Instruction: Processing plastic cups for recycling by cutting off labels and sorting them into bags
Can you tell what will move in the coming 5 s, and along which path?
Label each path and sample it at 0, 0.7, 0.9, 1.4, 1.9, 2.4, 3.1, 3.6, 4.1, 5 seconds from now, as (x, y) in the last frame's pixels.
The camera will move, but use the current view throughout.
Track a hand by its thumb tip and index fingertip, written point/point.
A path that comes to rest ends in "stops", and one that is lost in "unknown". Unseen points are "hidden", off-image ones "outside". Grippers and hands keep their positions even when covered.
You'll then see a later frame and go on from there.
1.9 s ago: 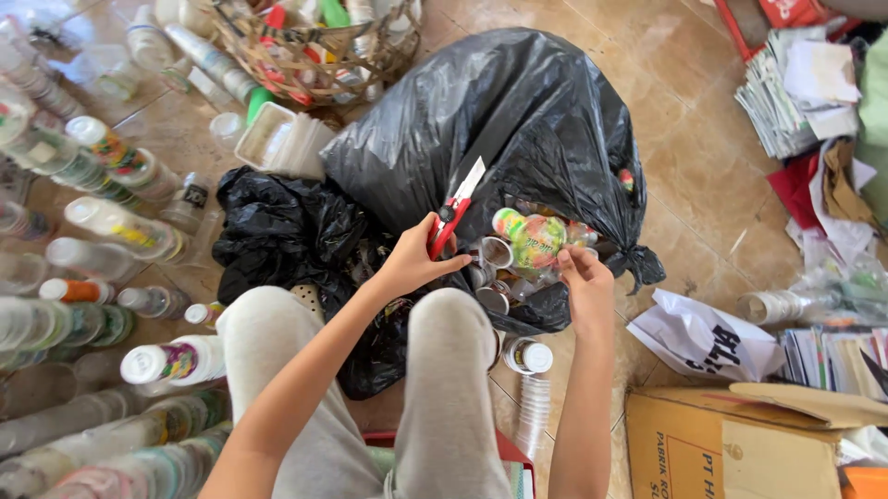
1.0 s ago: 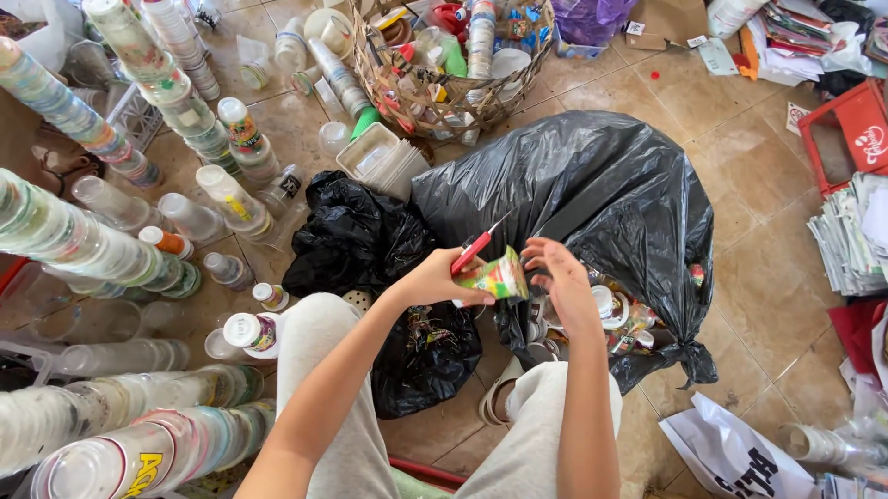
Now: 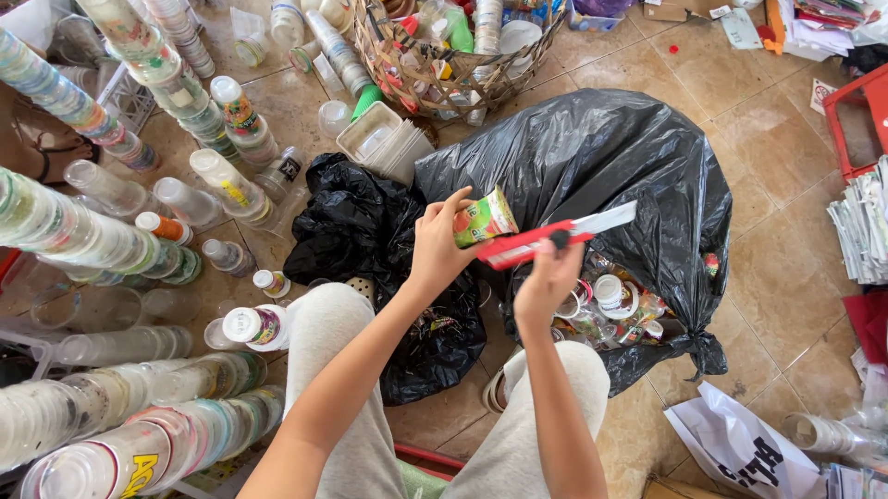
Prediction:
red utility knife: (552, 238) (569, 239) (563, 238) (529, 248) (519, 265) (506, 273) (509, 290) (518, 307) (522, 291) (548, 289)
plastic cup with green and yellow label: (484, 220) (508, 237) (505, 237) (480, 237) (472, 241) (465, 250) (459, 253) (466, 275) (464, 273) (472, 263)
left hand: (487, 245)/(468, 190) (506, 274)/(502, 214) (504, 279)/(497, 209) (493, 264)/(483, 212) (490, 251)/(482, 216) (466, 246)/(476, 228) (457, 280)/(468, 234) (459, 308)/(478, 266) (455, 304)/(475, 265) (487, 274)/(494, 242)
right hand: (546, 239)/(546, 237) (501, 265)/(557, 239) (495, 270)/(551, 240) (550, 257)/(520, 247) (531, 274)/(520, 260) (515, 283)/(515, 280) (514, 296)/(507, 270) (525, 312)/(507, 294) (531, 298)/(516, 281) (535, 303)/(544, 274)

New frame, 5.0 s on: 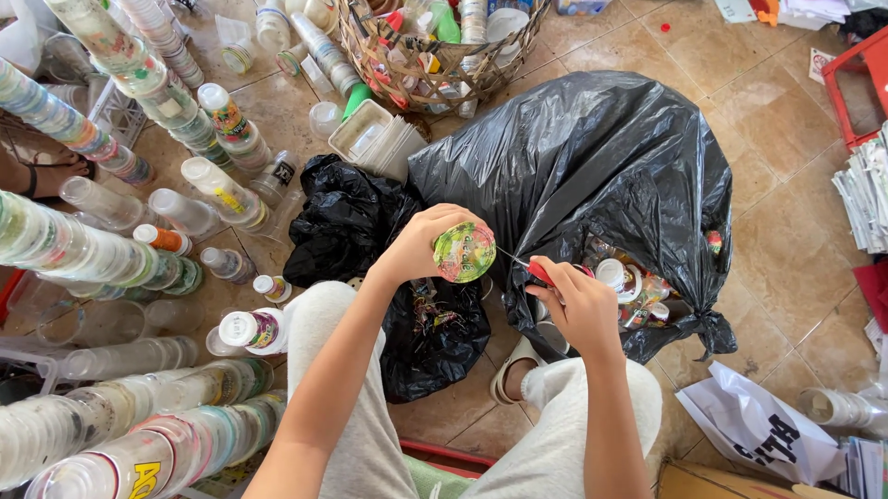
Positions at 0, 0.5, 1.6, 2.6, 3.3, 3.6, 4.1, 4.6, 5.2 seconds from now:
red utility knife: (538, 272) (537, 271) (511, 277) (515, 289) (517, 286) (517, 290) stops
plastic cup with green and yellow label: (461, 251) (456, 251) (457, 252) (469, 233) stops
left hand: (476, 261)/(481, 228) (470, 253)/(473, 231) (460, 268)/(465, 237) (476, 227)/(477, 211) (480, 230)/(478, 208) (477, 225)/(475, 204) (482, 228)/(478, 208) (488, 232)/(484, 211) (484, 226)/(482, 209)
right hand: (527, 287)/(533, 257) (528, 287)/(535, 254) (508, 283)/(505, 281) (512, 265)/(498, 268) stops

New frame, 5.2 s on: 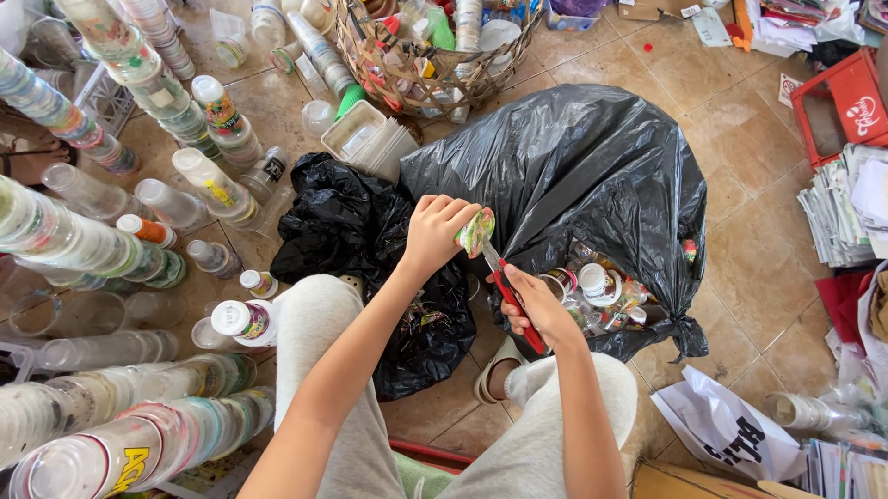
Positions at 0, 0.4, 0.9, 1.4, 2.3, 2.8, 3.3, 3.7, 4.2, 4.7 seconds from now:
red utility knife: (509, 294) (509, 285) (498, 275) (503, 272) (491, 244) (515, 243) (515, 247) (512, 248) (499, 226) (482, 233)
plastic cup with green and yellow label: (472, 230) (461, 222) (459, 225) (476, 220) (434, 205) (441, 263) (440, 273) (449, 267) (450, 251) (424, 233)
left hand: (480, 226)/(479, 210) (468, 218)/(467, 199) (462, 232)/(462, 204) (475, 219)/(479, 194) (456, 205)/(413, 175) (466, 249)/(472, 235) (461, 269)/(471, 241) (464, 282)/(476, 239) (460, 274)/(460, 242) (440, 266)/(430, 217)
right hand: (509, 264)/(495, 271) (507, 256)/(493, 268) (485, 248)/(483, 267) (491, 240)/(480, 254) (470, 267)/(491, 257) (478, 245)/(501, 231) (476, 247)/(495, 243) (478, 240)/(493, 248) (481, 218)/(490, 226) (461, 240)/(472, 237)

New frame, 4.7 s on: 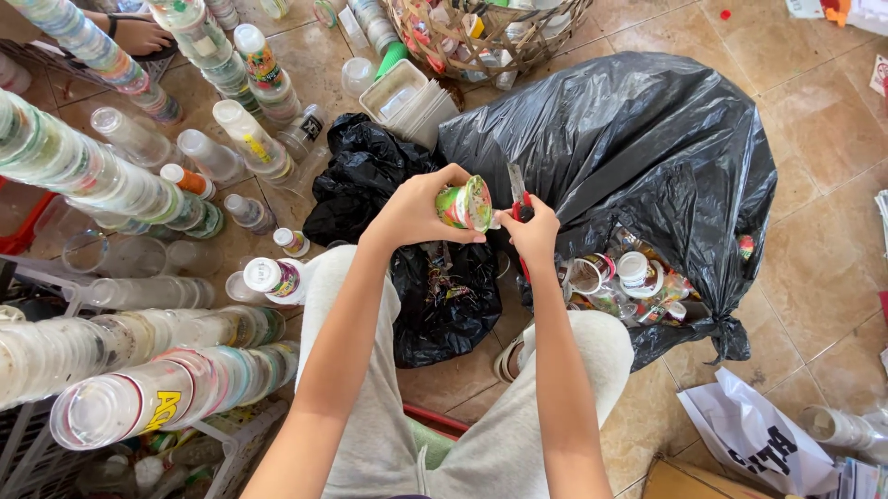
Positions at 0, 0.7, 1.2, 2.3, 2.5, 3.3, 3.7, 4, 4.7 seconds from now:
red utility knife: (522, 211) (528, 213) (528, 213) (549, 202) (545, 200) (518, 210) (536, 216) (539, 215) (557, 215)
plastic cup with green and yellow label: (463, 205) (466, 203) (483, 222) (495, 219) (492, 220) (477, 210) (489, 213) (496, 220) (511, 217)
left hand: (477, 241)/(471, 189) (486, 230)/(470, 200) (500, 252)/(489, 216) (507, 247)/(504, 198) (505, 248)/(501, 199) (494, 238)/(485, 186) (498, 243)/(497, 185) (504, 247)/(508, 191) (529, 246)/(518, 192)
right hand: (498, 216)/(510, 214) (496, 204)/(515, 205) (504, 209)/(516, 212) (516, 188)/(539, 195) (513, 188)/(535, 193) (501, 211)/(517, 201) (511, 204)/(525, 203) (517, 205)/(529, 210) (529, 194)/(536, 197)

